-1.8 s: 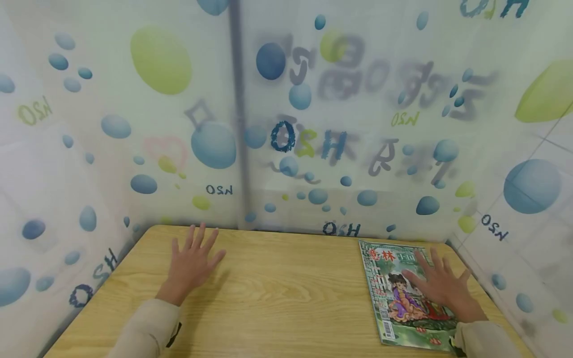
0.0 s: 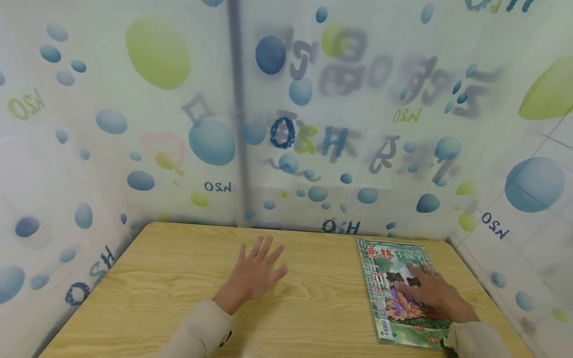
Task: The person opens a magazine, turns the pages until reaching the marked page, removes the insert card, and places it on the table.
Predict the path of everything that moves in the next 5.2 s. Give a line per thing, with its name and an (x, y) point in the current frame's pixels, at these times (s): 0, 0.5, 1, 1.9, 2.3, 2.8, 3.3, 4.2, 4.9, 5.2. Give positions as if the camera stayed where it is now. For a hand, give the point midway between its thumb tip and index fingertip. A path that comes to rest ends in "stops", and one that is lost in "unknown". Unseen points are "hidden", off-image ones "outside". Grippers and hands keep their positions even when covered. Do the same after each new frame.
green illustrated magazine: (404, 289) (395, 289) (384, 287) (361, 289) (351, 289) (342, 290) (331, 289) (313, 289) stops
left hand: (279, 258) (296, 263) (308, 268) (327, 281) (329, 291) (321, 294) (308, 294) (285, 293) (281, 292) (281, 294)
right hand: (399, 274) (391, 274) (380, 273) (357, 274) (347, 274) (339, 274) (332, 278) (322, 288) (326, 293) (332, 312)

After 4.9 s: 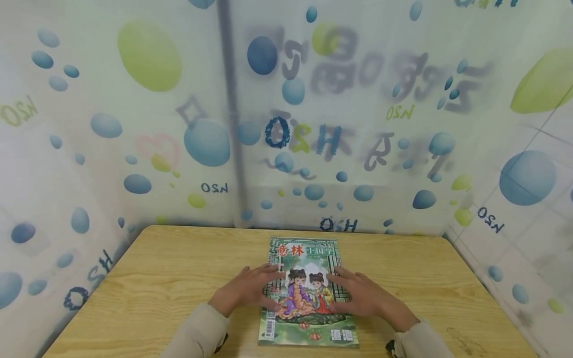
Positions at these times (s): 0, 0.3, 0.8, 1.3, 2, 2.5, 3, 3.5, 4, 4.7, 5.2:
left hand: (279, 291) (278, 294) (284, 302) (305, 308) (306, 328) (307, 328) (306, 324) (302, 303) (298, 301) (284, 297) (277, 300)
right hand: (323, 291) (329, 310) (336, 317) (336, 317) (334, 316) (332, 311) (334, 303) (340, 283) (340, 289) (331, 318) (331, 319)

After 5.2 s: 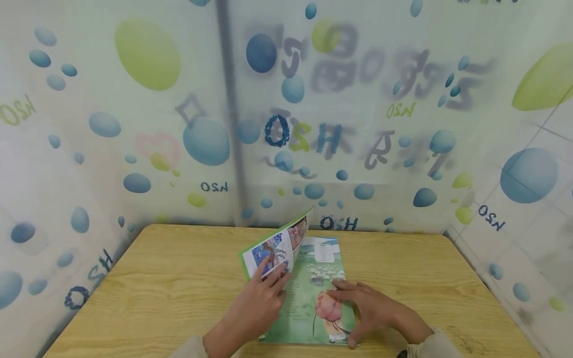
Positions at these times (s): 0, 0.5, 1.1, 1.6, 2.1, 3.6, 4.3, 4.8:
green illustrated magazine: (300, 285) (292, 285) (285, 285) (281, 285) stops
left hand: (277, 299) (271, 297) (269, 298) (272, 293) (272, 292) (279, 307) (289, 296) (293, 302)
right hand: (332, 318) (331, 317) (331, 316) (331, 316) (329, 314) (323, 296) (330, 272) (335, 271)

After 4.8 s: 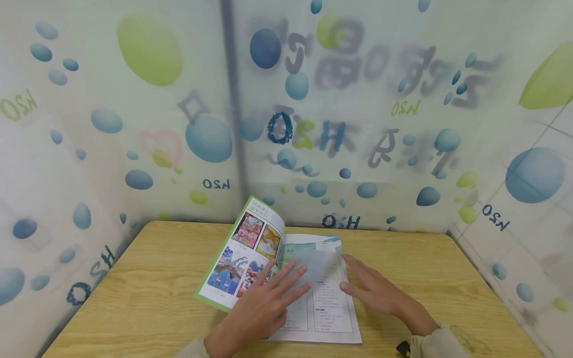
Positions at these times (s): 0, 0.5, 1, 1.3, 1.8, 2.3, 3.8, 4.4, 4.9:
left hand: (295, 301) (284, 308) (278, 311) (276, 308) (274, 305) (273, 298) (285, 305) (288, 314) (296, 298)
right hand: (337, 270) (331, 294) (333, 308) (333, 312) (332, 315) (332, 315) (329, 302) (325, 288) (328, 273)

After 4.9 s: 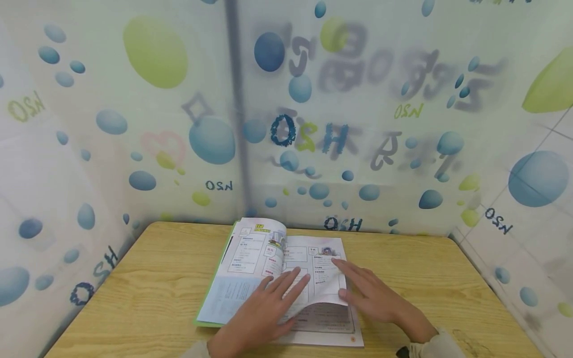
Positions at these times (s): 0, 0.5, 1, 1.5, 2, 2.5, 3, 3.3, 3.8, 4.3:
left hand: (298, 300) (304, 308) (292, 307) (286, 307) (278, 312) (277, 308) (272, 306) stops
right hand: (331, 275) (335, 271) (335, 278) (333, 313) stops

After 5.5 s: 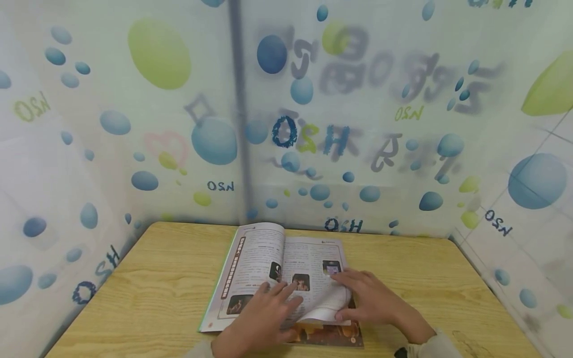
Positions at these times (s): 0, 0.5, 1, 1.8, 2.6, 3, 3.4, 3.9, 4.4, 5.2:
left hand: (296, 316) (308, 318) (302, 311) (279, 315) (274, 308) (273, 305) (272, 306) (273, 306) (273, 305) (284, 305)
right hand: (327, 296) (332, 276) (340, 262) (329, 305) (333, 319) (332, 319) (333, 318) (332, 318) (332, 317) (330, 307)

